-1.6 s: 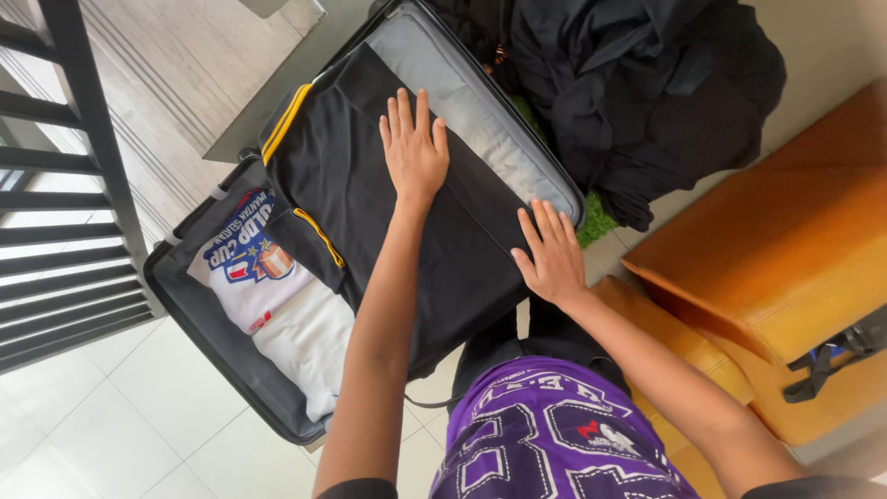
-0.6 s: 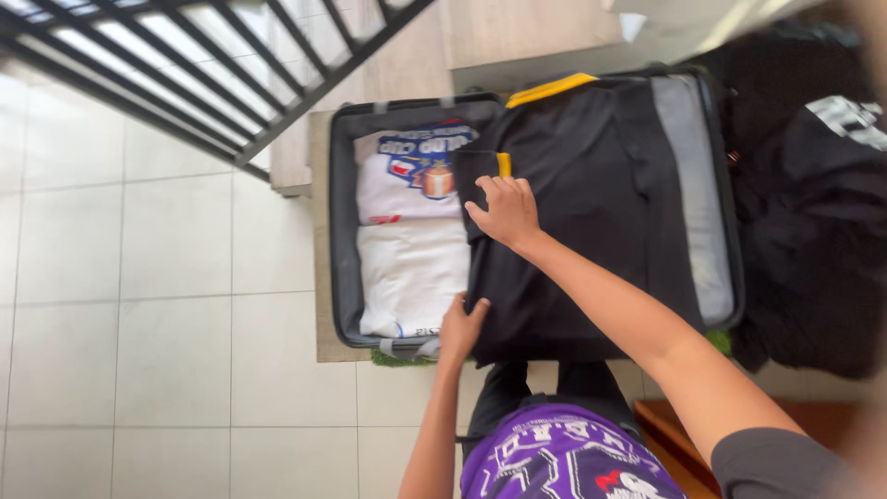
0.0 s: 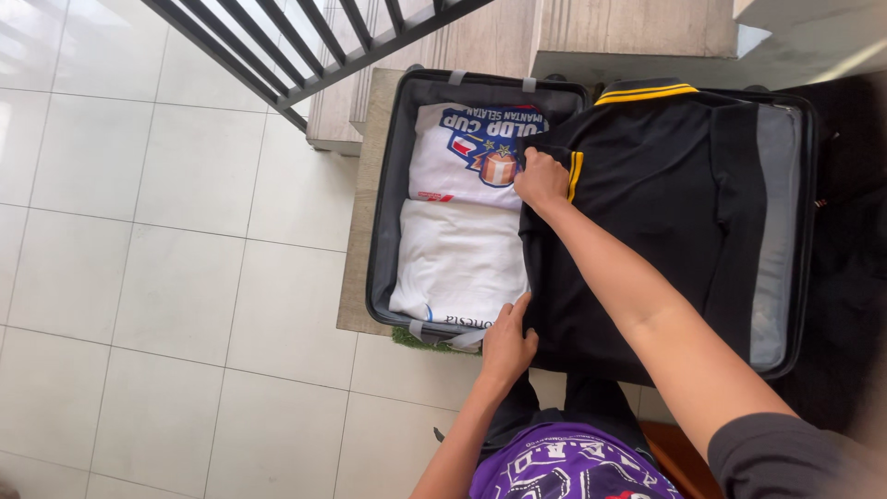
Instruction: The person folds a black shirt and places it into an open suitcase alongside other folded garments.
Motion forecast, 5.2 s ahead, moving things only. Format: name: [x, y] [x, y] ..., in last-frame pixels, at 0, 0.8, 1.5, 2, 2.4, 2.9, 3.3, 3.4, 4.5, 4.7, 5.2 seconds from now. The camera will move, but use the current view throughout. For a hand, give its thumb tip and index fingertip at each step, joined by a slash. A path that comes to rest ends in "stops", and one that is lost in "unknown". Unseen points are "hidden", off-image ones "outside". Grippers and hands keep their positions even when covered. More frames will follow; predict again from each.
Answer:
black polo shirt with yellow trim: [640, 233] [674, 237] [674, 250] [659, 264] [660, 253] [655, 254] [653, 274] [647, 270] [644, 232] [648, 244] [619, 253]
left hand: [529, 333]/[525, 292] [618, 383]/[610, 326] [559, 375]/[544, 357] [531, 355]/[519, 332] [528, 323]/[534, 319] [517, 366]/[517, 369] [567, 453]/[567, 450] [567, 444]/[555, 429] [579, 220]/[591, 200] [593, 178]/[619, 152] [574, 156]/[580, 156]
right hand: [525, 173]/[528, 158] [621, 183]/[637, 159] [617, 371]/[614, 364] [590, 364]/[585, 372] [578, 370]/[584, 389] [575, 373]/[574, 382] [573, 395]/[573, 394] [577, 389]/[572, 386] [578, 375]/[580, 355] [569, 374]/[574, 357] [567, 381]/[570, 374]

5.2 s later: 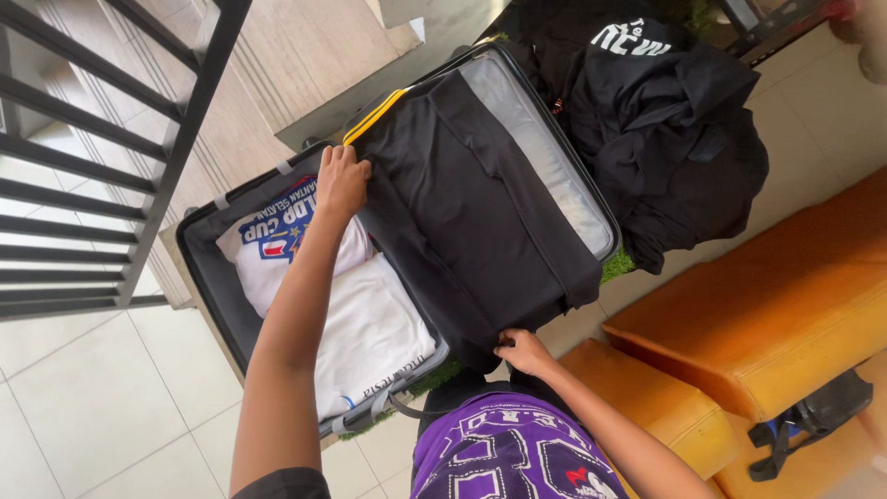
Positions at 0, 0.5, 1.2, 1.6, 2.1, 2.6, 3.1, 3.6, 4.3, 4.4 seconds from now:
black polo shirt with yellow trim: [468, 219] [467, 221] [464, 219] [470, 219] [451, 213] [451, 213] [448, 228] [457, 240] [432, 204] [436, 203]
left hand: [362, 177]/[366, 173] [358, 183]/[363, 175] [357, 167]/[358, 158] [415, 219]/[396, 189] [461, 319]/[436, 299] [441, 367]/[422, 363] [473, 374]/[456, 363] [486, 395]/[482, 386] [411, 299]/[423, 290] [427, 314]/[413, 295]
right hand: [496, 351]/[500, 342] [492, 358]/[498, 347] [505, 345]/[504, 338] [514, 351]/[514, 334] [581, 304]/[577, 294] [596, 321]/[595, 297] [573, 329]/[565, 314] [573, 338]/[567, 338] [530, 221]/[516, 230] [536, 231]/[530, 222]

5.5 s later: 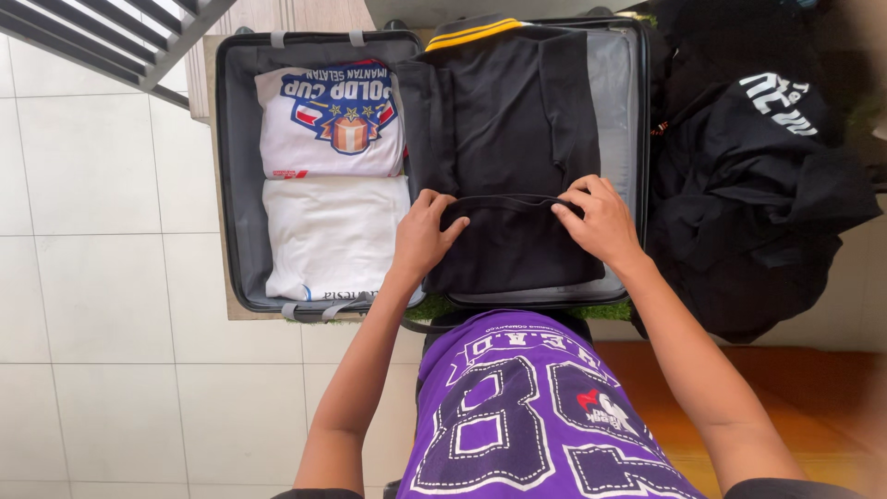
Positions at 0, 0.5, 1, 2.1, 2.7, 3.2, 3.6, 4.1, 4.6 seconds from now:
left hand: [466, 218]/[453, 201] [450, 214]/[432, 197] [436, 183]/[434, 188] [429, 220]/[400, 203] [433, 182]/[419, 170] [416, 130]/[410, 128] [416, 142]/[382, 115] [461, 166]/[440, 132] [454, 237]/[431, 188]
right hand: [554, 211]/[561, 199] [576, 200]/[601, 171] [592, 181]/[593, 179] [605, 202]/[619, 178] [584, 164]/[606, 142] [601, 110]/[606, 98] [584, 115]/[611, 80] [506, 171]/[511, 125] [587, 208]/[610, 164]

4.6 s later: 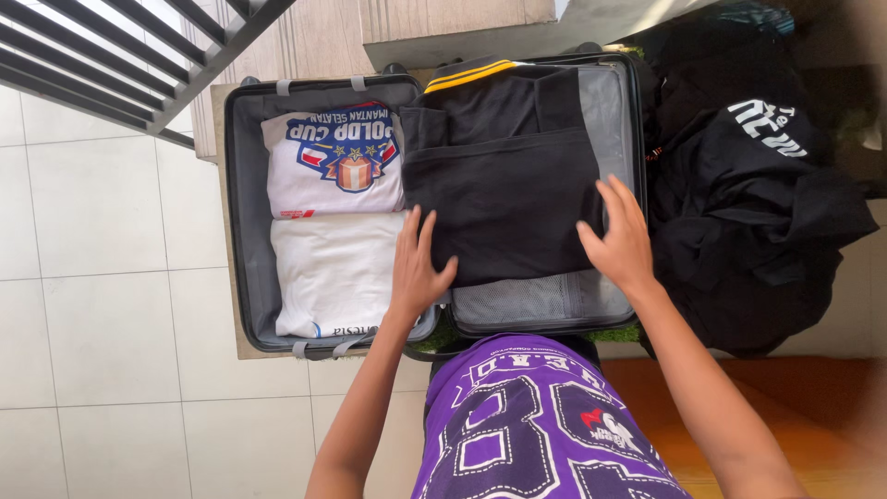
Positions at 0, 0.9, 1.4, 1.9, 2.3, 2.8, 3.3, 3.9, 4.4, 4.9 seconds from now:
black polo shirt with yellow trim: [502, 177] [509, 188] [517, 238] [501, 183] [498, 174] [487, 153] [491, 155] [496, 148] [480, 162] [500, 165]
left hand: [453, 259]/[429, 212] [438, 304]/[437, 292] [442, 337]/[438, 324] [393, 173]/[391, 174] [404, 157]/[392, 153] [398, 158]/[393, 155] [401, 210]/[410, 220] [469, 206]/[445, 174] [446, 213]/[415, 192] [419, 218]/[410, 214]
right hand: [582, 226]/[602, 184] [612, 287]/[609, 274] [631, 306]/[625, 288] [591, 124]/[591, 111] [569, 107]/[586, 85] [570, 120]/[570, 120] [589, 164]/[592, 160] [487, 207]/[480, 169] [529, 181]/[547, 142] [595, 189]/[602, 177]

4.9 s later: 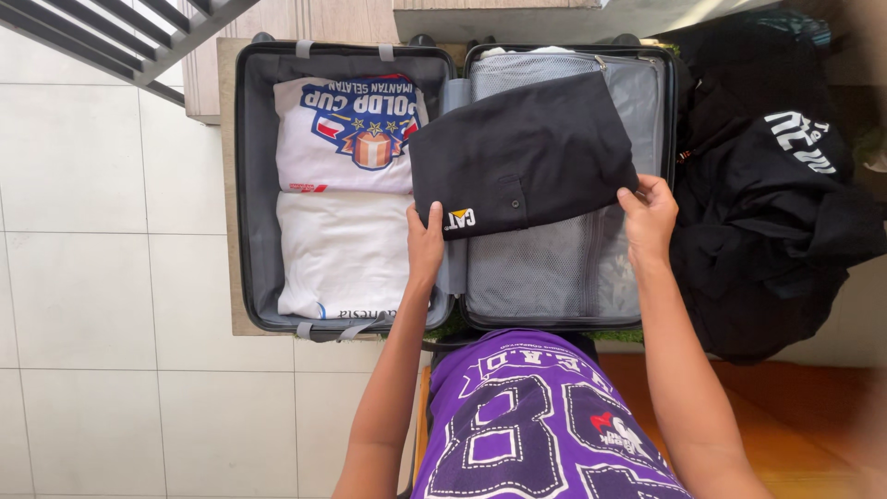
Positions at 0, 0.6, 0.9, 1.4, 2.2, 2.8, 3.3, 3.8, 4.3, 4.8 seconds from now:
black polo shirt with yellow trim: [523, 155] [509, 166] [512, 192] [468, 212] [350, 136] [346, 138] [356, 151] [332, 140] [341, 140] [347, 143]
left hand: [433, 204]/[422, 199] [422, 188]/[423, 180] [417, 217]/[417, 200] [366, 221]/[372, 204] [283, 138]/[264, 121] [296, 146]/[274, 116] [298, 115]/[292, 104] [315, 125]/[306, 96] [316, 125]/[304, 94] [303, 130]/[288, 107]
right hand: [617, 189]/[625, 177] [591, 160]/[596, 149] [601, 183]/[595, 163] [560, 192]/[553, 170] [420, 148]/[441, 123] [400, 153]/[429, 131] [409, 104]/[416, 95] [336, 134]/[337, 102] [379, 114]/[405, 89] [398, 137]/[428, 117]

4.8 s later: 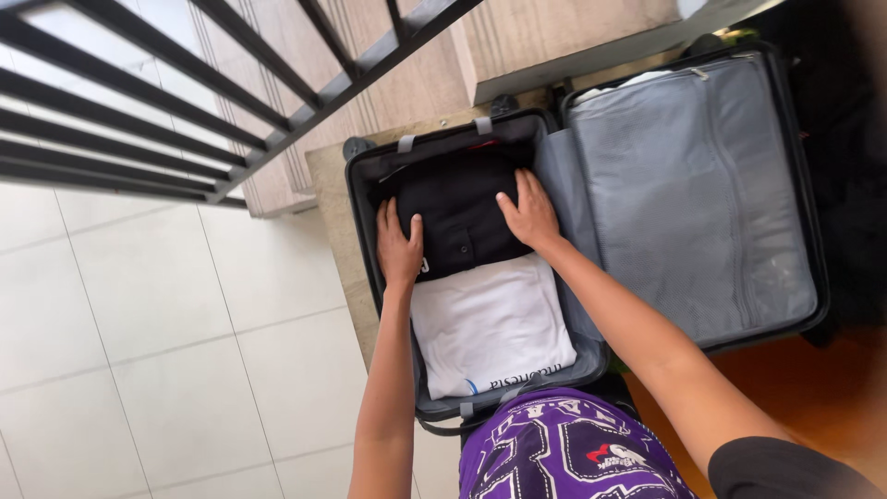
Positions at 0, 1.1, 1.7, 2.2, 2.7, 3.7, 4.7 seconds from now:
black polo shirt with yellow trim: [462, 215] [532, 237] stops
black garment with white lettering: outside outside outside outside outside outside [735, 240]
left hand: [415, 214]/[391, 196] [689, 341]/[691, 314] [715, 355]/[716, 326] [716, 332]/[712, 323] [717, 290]/[715, 288] [832, 222]/[786, 216] [676, 288]/[684, 254]
right hand: [501, 194]/[522, 167] [712, 352]/[710, 337] [789, 378]/[780, 363] [745, 357]/[735, 341] [782, 307]/[777, 286] outside [861, 256]/[845, 244]

